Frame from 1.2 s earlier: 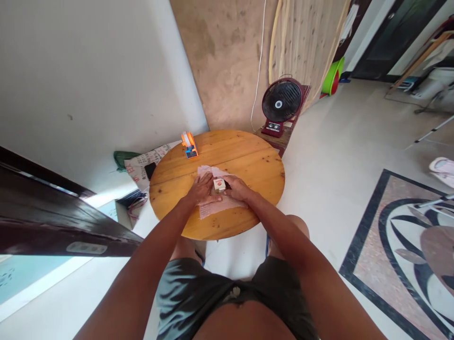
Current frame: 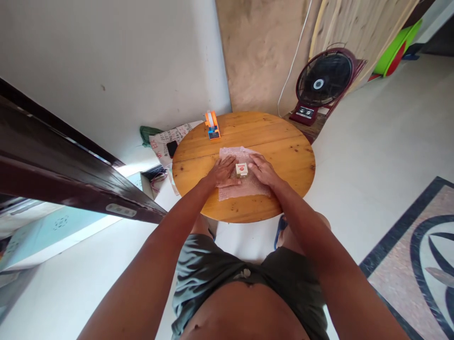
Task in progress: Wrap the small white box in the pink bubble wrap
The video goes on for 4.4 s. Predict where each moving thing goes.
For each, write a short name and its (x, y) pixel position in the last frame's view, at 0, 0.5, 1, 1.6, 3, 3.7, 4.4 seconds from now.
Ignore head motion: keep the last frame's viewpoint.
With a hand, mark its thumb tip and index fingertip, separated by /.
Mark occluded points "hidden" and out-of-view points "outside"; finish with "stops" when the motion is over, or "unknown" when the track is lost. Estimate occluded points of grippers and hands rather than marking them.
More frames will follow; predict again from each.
pink bubble wrap sheet: (243, 177) (243, 177) (243, 177) (244, 172) (241, 178) (237, 167) (238, 163)
left hand: (241, 182)/(239, 160) (239, 175)/(237, 160) (235, 166)/(237, 158) (242, 177)/(240, 164) (243, 176)/(241, 166) (242, 172)/(242, 163) (238, 171)/(239, 168)
right hand: (250, 165)/(247, 155) (252, 160)/(250, 155) (250, 159)/(252, 157) (251, 159)/(252, 157) (254, 187)/(252, 175) (250, 176)/(245, 175) (251, 165)/(251, 169)

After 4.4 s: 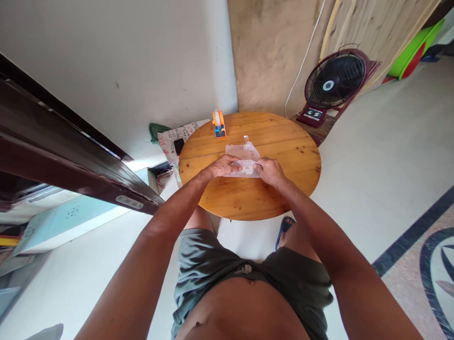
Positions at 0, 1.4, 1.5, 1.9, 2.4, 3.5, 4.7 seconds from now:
left hand: (243, 170)/(244, 167) (254, 191)/(256, 172) (254, 190)/(255, 172) (254, 187)/(255, 169) (254, 185)/(257, 170) (253, 180)/(256, 176) (250, 171)/(256, 163)
right hand: (255, 165)/(256, 169) (257, 164)/(257, 164) (258, 163)/(258, 164) (260, 164)/(265, 158) (263, 166)/(269, 153) (260, 165)/(265, 165) (256, 164)/(256, 162)

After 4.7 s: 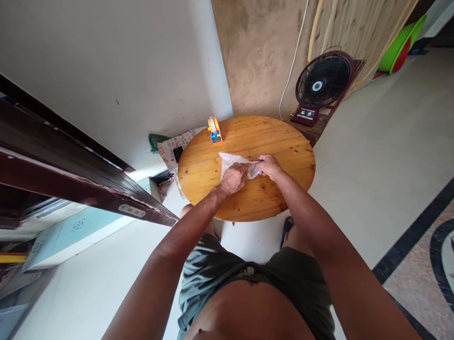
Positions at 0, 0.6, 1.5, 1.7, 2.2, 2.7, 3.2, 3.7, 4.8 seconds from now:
left hand: (246, 173)/(251, 165) (242, 169)/(252, 157) (246, 171)/(251, 166) (247, 174)/(250, 167) (248, 175)/(251, 167) (251, 173)/(252, 166) (246, 173)/(248, 159) (239, 167)/(244, 152) (238, 161)/(239, 150)
right hand: (252, 166)/(252, 164) (247, 162)/(246, 161) (252, 169)/(253, 170) (255, 169)/(258, 165) (253, 173)/(256, 174) (255, 167)/(256, 172) (250, 164)/(251, 168) (247, 160)/(246, 169) (240, 178)/(241, 165)

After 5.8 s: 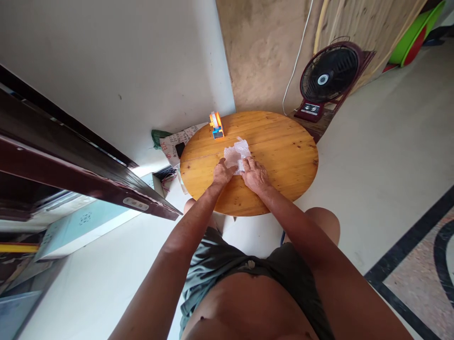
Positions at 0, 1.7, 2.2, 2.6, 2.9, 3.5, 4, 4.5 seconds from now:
pink bubble wrap sheet: (237, 158) (239, 155) (243, 152) stops
right hand: (242, 173)/(244, 159) (244, 171)/(243, 160) (246, 170)/(244, 159) (246, 171)/(244, 160) (249, 171)/(245, 159) (251, 174)/(245, 159) (244, 155)/(244, 154) (242, 151)/(242, 149)

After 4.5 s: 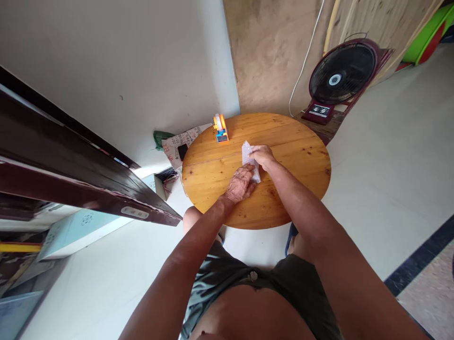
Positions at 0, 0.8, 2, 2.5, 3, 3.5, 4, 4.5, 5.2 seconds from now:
pink bubble wrap sheet: (250, 161) (250, 161) (250, 162) (250, 164) (250, 164) (250, 163) (251, 166) (251, 173) (250, 175)
left hand: (254, 185)/(256, 172) (255, 184)/(257, 174) (256, 184)/(255, 173) (254, 181)/(253, 171) (254, 179)/(254, 171) (254, 181)/(255, 172) (252, 181)/(253, 172) (253, 184)/(252, 175) (244, 181)/(247, 176)
right hand: (247, 157)/(247, 155) (248, 153)/(247, 149) (248, 155)/(249, 141) (245, 159)/(243, 151) (245, 160)/(243, 151) (247, 159)/(243, 146) (250, 162)/(244, 148) (254, 170)/(245, 160) (256, 180)/(247, 175)

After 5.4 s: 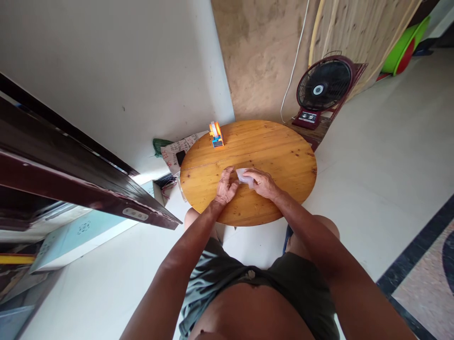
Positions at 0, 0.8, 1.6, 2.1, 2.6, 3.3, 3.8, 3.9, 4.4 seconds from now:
pink bubble wrap sheet: (244, 176) (245, 171) stops
left hand: (237, 182)/(237, 169) (244, 168)/(243, 164) (242, 164)/(242, 159) (247, 170)/(247, 160) (245, 167)/(245, 163) (247, 172)/(246, 165) (250, 174)/(242, 155) stops
right hand: (251, 180)/(242, 177) (250, 171)/(240, 166) (251, 171)/(243, 166) (251, 170)/(245, 165) (254, 168)/(250, 153) (248, 173)/(248, 155) (250, 174)/(246, 160) (250, 174)/(246, 160) (250, 174)/(247, 173)

